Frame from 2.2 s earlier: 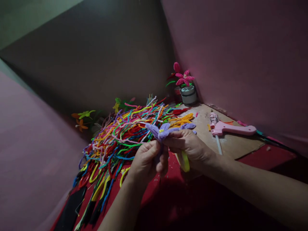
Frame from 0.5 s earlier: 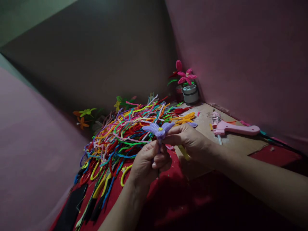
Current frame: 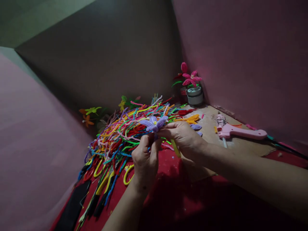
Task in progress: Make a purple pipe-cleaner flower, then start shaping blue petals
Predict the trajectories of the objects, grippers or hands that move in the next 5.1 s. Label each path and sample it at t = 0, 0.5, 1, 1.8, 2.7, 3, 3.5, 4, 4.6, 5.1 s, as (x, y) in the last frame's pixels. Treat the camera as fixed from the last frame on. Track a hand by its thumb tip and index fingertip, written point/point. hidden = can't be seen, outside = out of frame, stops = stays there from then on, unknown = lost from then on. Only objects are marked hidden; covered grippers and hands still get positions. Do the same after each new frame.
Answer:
purple pipe-cleaner flower: (155, 125) (152, 128) (161, 125) (165, 129) (154, 128) (156, 130) (156, 129) (156, 128) (160, 130) (157, 128)
yellow tape roll: (176, 149) (169, 144) (173, 144) (180, 154) (164, 148) (166, 149) (166, 150) (167, 149) stops
left hand: (160, 140)/(159, 138) (152, 135)/(154, 141) (161, 138)/(162, 140) (165, 142)/(169, 148) (153, 140)/(156, 145) (155, 141)/(156, 151) (156, 140)/(159, 146) (155, 140)/(157, 145) (158, 141)/(159, 148) (155, 142)/(156, 149)
right hand: (155, 131)/(154, 132) (156, 134)/(154, 134) (160, 134)/(159, 133) (165, 139)/(168, 142) (153, 139)/(154, 138) (156, 140)/(155, 140) (157, 139)/(157, 139) (157, 139)/(157, 140) (157, 141)/(157, 138) (158, 140)/(155, 138)

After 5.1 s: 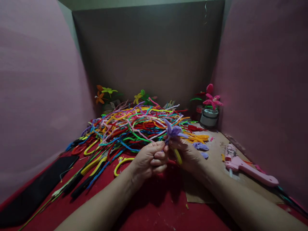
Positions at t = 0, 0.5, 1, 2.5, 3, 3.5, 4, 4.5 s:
purple pipe-cleaner flower: (173, 132) (172, 132) (173, 131) (167, 143) (168, 145) (171, 141) (168, 140) (168, 141)
left hand: (166, 144)/(166, 151) (167, 143)/(165, 151) (167, 144)/(168, 151) (164, 137)/(163, 149) (157, 135)/(161, 144) (171, 150)/(171, 157) (173, 151)/(172, 154) (174, 152)/(170, 153)
right hand: (170, 144)/(166, 140) (169, 142)/(169, 140) (171, 143)/(170, 141) (170, 147)/(167, 150) (171, 148)/(167, 149) (171, 147)/(167, 147) (170, 146)/(168, 147) (172, 147)/(170, 151)

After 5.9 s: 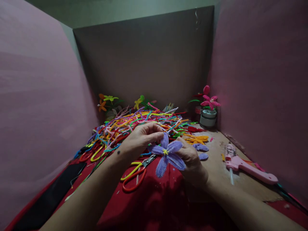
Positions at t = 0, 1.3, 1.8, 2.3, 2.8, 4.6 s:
purple pipe-cleaner flower: (166, 153) (169, 151) (167, 154) (169, 150) (170, 147) (171, 145)
left hand: (167, 135)/(165, 135) (163, 151)/(161, 160) (167, 138)/(162, 150) (167, 147)/(165, 152) (170, 159)/(167, 145) (172, 157)/(176, 157)
right hand: (167, 157)/(165, 159) (169, 156)/(167, 158) (168, 159)/(165, 161) (168, 156)/(166, 156) (169, 153)/(166, 150) (171, 150)/(169, 152)

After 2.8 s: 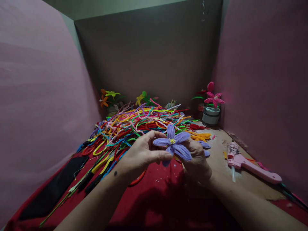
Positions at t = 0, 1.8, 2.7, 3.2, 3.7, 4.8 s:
purple pipe-cleaner flower: (172, 142) (174, 141) (173, 140) (173, 141) (176, 138) (182, 130)
left hand: (172, 155)/(169, 140) (174, 152)/(178, 153) (172, 164)/(183, 152) (171, 164)/(183, 152) (166, 164)/(178, 158) (176, 148)/(175, 143)
right hand: (171, 149)/(168, 146) (173, 146)/(171, 148) (170, 149)/(169, 148) (171, 150)/(172, 149) (174, 146)/(171, 145) (177, 137)/(177, 136)

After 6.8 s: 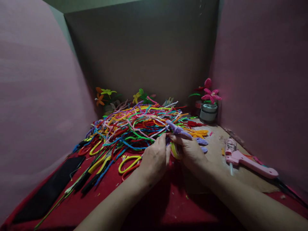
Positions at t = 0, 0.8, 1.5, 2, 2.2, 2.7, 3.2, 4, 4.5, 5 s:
purple pipe-cleaner flower: (177, 131) (173, 130) (174, 130) (170, 130) (169, 129) (172, 131) (169, 131) (169, 130) (174, 132) (169, 130)
left hand: (169, 146)/(168, 134) (168, 142)/(165, 149) (168, 145)/(166, 153) (163, 144)/(163, 151) (164, 140)/(162, 150) (166, 146)/(166, 150) (163, 142)/(164, 148) (165, 144)/(166, 152) (167, 146)/(167, 154) (162, 142)/(164, 149)
right hand: (171, 137)/(171, 137) (167, 142)/(167, 140) (168, 140)/(167, 137) (164, 144)/(163, 141) (167, 140)/(165, 141) (168, 139)/(167, 139) (166, 142)/(163, 139) (165, 143)/(163, 141) (169, 143)/(167, 138) (165, 143)/(161, 140)

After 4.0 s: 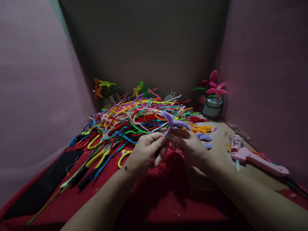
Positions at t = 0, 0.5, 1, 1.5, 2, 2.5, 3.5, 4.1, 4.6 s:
purple pipe-cleaner flower: (173, 123) (179, 125) (174, 122) (176, 127) (178, 125) (174, 121) (174, 122) (173, 124) (177, 124)
left hand: (168, 138)/(170, 147) (171, 140)/(171, 148) (165, 136)/(168, 143) (168, 141)/(168, 146) (169, 143)/(170, 151) (167, 137)/(167, 146) (165, 137)/(166, 144) (167, 139)/(168, 144) (170, 144)/(169, 146)

